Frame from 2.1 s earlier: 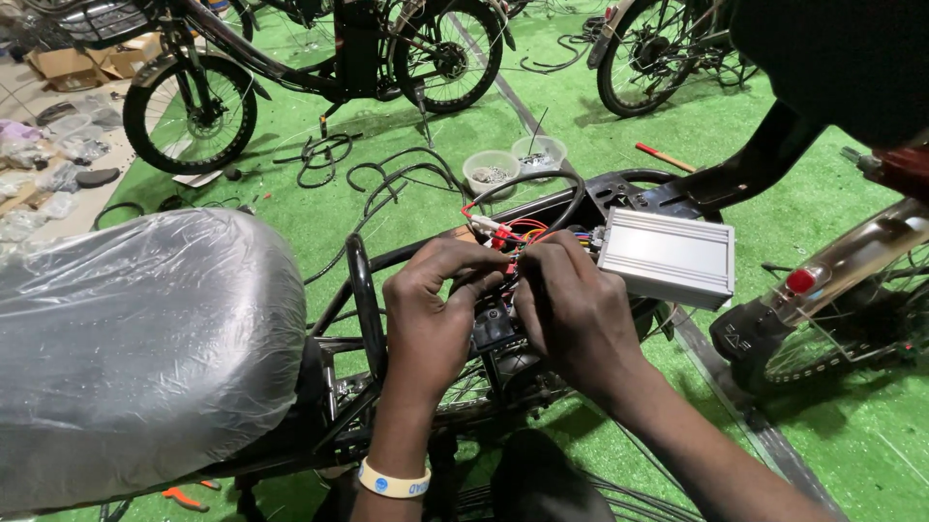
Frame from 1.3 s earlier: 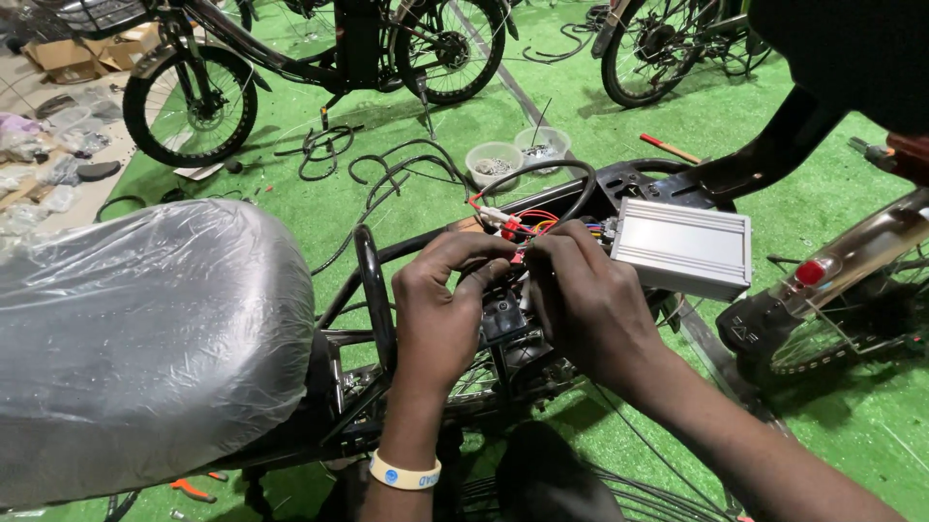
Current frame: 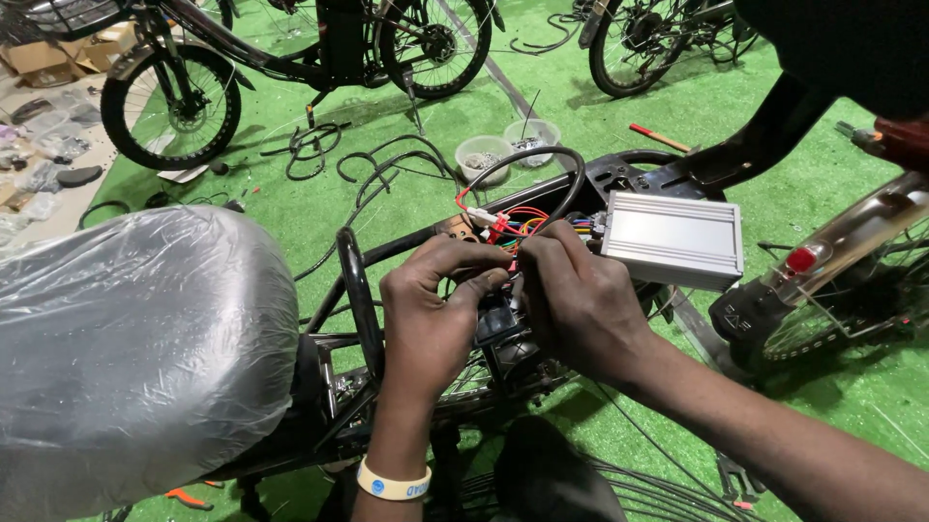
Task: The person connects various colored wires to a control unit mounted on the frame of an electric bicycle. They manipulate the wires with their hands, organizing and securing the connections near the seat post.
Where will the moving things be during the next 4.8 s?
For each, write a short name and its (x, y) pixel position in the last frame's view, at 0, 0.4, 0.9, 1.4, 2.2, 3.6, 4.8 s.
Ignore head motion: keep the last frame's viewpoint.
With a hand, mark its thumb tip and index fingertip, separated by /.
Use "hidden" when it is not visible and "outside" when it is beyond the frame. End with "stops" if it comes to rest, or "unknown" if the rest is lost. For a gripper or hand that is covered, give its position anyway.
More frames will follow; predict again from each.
red connector with wires: (512, 267) (513, 268) (513, 269) (512, 263) (512, 262) (504, 255) (497, 253)
left hand: (506, 271)/(512, 253) (508, 272)/(512, 256) (508, 275)/(512, 259) (502, 271)/(507, 255) (501, 269)/(506, 250) (493, 265)/(499, 250) (484, 258)/(493, 245)

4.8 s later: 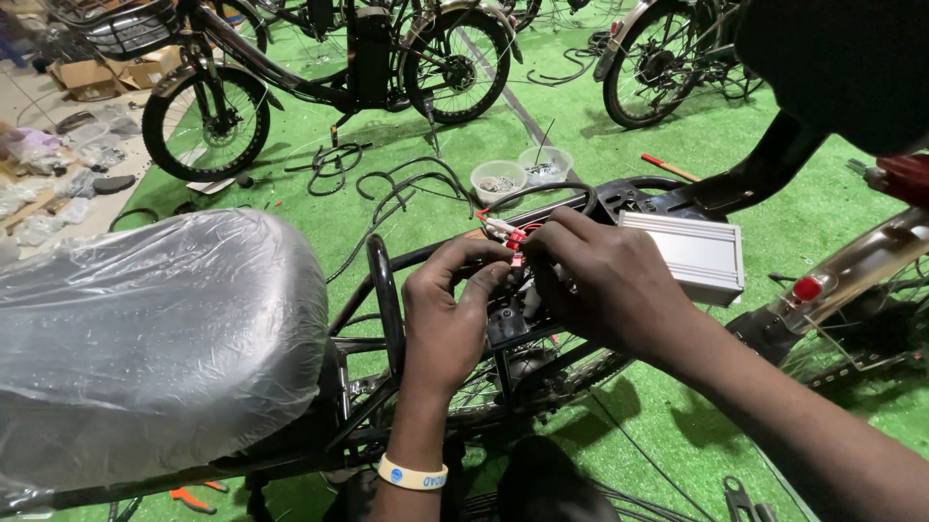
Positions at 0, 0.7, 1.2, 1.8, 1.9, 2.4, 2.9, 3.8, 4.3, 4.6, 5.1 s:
left hand: (505, 264)/(514, 252) (509, 273)/(519, 259) (498, 260)/(509, 251) (493, 258)/(504, 251) (492, 258)/(503, 252) (490, 259)/(504, 249) (487, 259)/(497, 247) (482, 253)/(498, 243) (511, 296)/(513, 278) (511, 285)/(511, 274) (509, 268)/(514, 245)
right hand: (545, 273)/(543, 252) (539, 247)/(532, 244) (554, 280)/(560, 248) (531, 279)/(532, 260) (528, 275)/(532, 261) (530, 293)/(541, 276) (540, 323)/(546, 305) (540, 306)/(534, 272) (545, 307)/(538, 310) (531, 322)/(541, 342) (534, 316)/(546, 333)

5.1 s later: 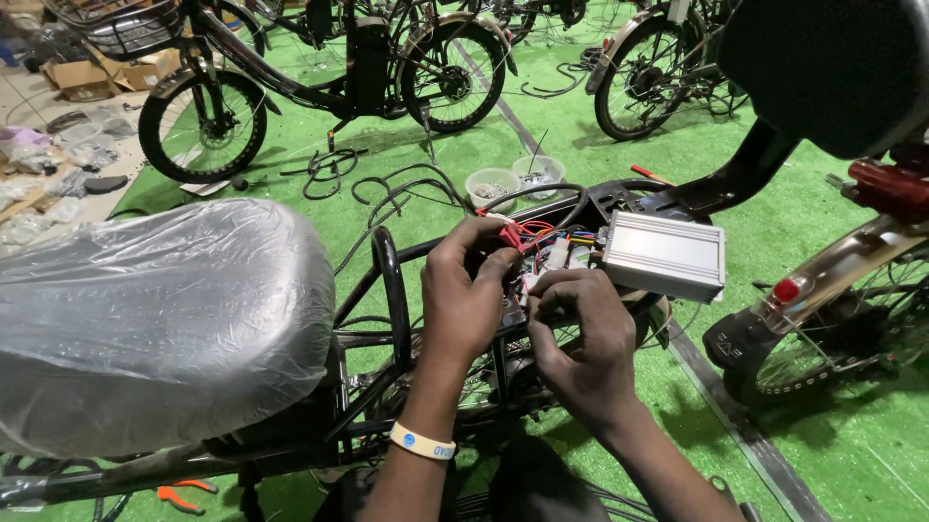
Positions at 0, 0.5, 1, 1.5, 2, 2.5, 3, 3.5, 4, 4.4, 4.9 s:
red connector with wires: (511, 236) (499, 242) (502, 242) (498, 241) (491, 245) (499, 244) (491, 249) (499, 258) (486, 255) (488, 258) (478, 263)
small flat brown piece: hidden hidden hidden hidden hidden hidden hidden (510, 323) (499, 321) (503, 324) (488, 333)
left hand: (506, 254)/(511, 232) (503, 260)/(501, 234) (505, 265)/(506, 238) (513, 253)/(508, 241) (507, 259)/(503, 242) (515, 256)/(510, 242) (506, 254)/(510, 242) (493, 272)/(503, 250) (485, 264)/(497, 243) (484, 264)/(493, 249) (474, 362)/(472, 325)
right hand: (529, 297)/(541, 311) (539, 273)/(547, 287) (543, 273)/(540, 265) (544, 290)/(531, 257) (527, 253)/(535, 235) (550, 264)/(531, 218) (530, 236)/(531, 226) (556, 295)/(560, 286) (535, 268)/(528, 241) (517, 306)/(513, 302) (495, 407)/(494, 400)

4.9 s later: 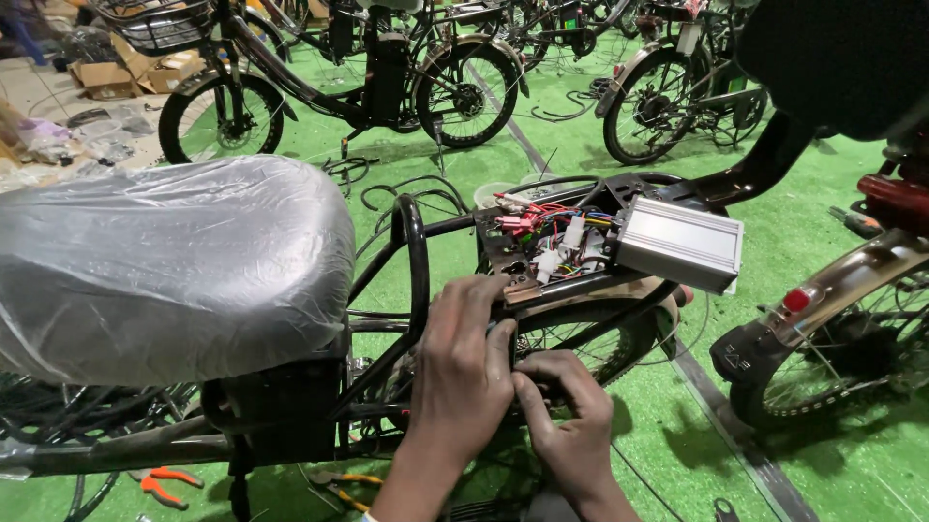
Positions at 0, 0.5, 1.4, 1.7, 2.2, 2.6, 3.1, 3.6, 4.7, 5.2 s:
red connector with wires: (514, 222) (531, 217) (519, 224) (518, 223) (533, 222) (533, 222) (524, 222) (538, 209) (530, 224) hidden
small flat brown piece: (520, 293) (519, 291) (518, 288) (521, 287) (526, 289) (529, 290) (524, 282) (533, 274) (526, 288) (526, 291)
left hand: (503, 323)/(505, 282) (517, 249)/(518, 224) (512, 234)/(514, 220) (512, 236)/(514, 221) (534, 230)/(532, 211) (536, 233)/(535, 214) (510, 229)/(516, 214) (534, 210)/(529, 208) (529, 221)/(530, 209) (517, 221)/(529, 206)
right hand: (519, 375)/(519, 369) (543, 260)/(545, 232) (547, 254)/(544, 239) (549, 255)/(544, 235) (547, 244)/(550, 235) (554, 248)/(550, 237) (565, 250)/(567, 225) (566, 242)/(557, 218) (556, 214)/(542, 208) (554, 215)/(543, 204)

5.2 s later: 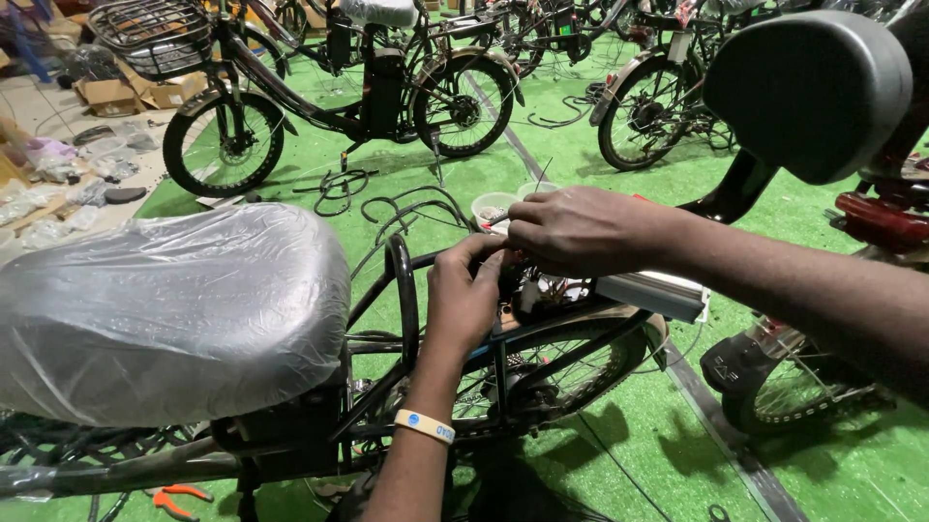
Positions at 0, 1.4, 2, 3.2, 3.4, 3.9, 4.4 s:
red connector with wires: hidden hidden (513, 251) (491, 258) (491, 258) hidden hidden
small flat brown piece: (508, 319) hidden hidden hidden (390, 417) hidden hidden
left hand: (498, 254)/(509, 240) (497, 264)/(518, 251) (492, 253)/(515, 242) (481, 343)/(497, 318) (410, 414)/(415, 392) (331, 501)/(330, 482) outside
right hand: (532, 248)/(523, 237) (526, 243)/(512, 224) (551, 235)/(545, 218) (525, 403)/(527, 387) (465, 478)/(467, 466) outside outside

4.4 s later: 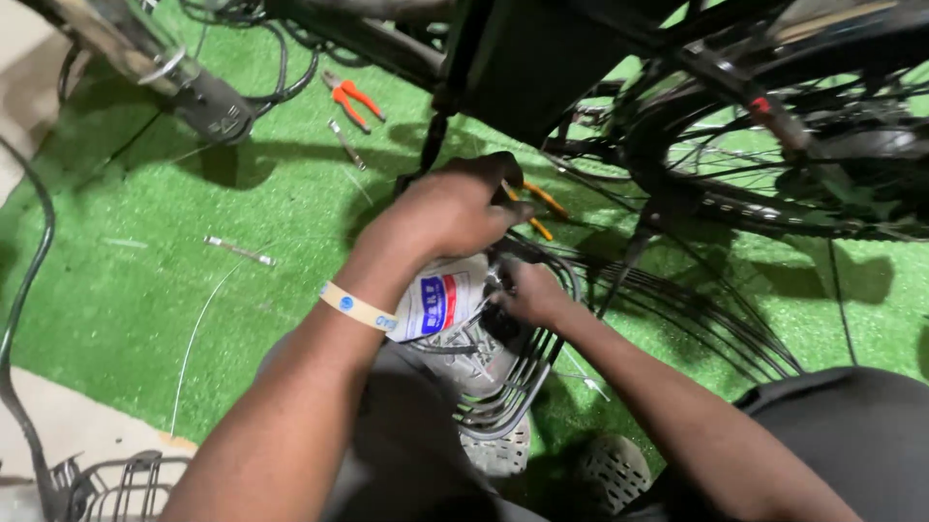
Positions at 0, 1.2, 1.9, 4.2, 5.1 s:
yellow-handled pliers: (533, 206) (533, 206) (512, 179) outside hidden
white printed plastic bag: (440, 300) (477, 263) (446, 352) hidden hidden
left hand: (523, 212)/(515, 193) (420, 199)/(406, 187) (438, 145)/(429, 119) unknown
right hand: (491, 297)/(500, 275) (496, 285)/(512, 273) (497, 203)/(517, 181) outside (864, 287)/(894, 306)

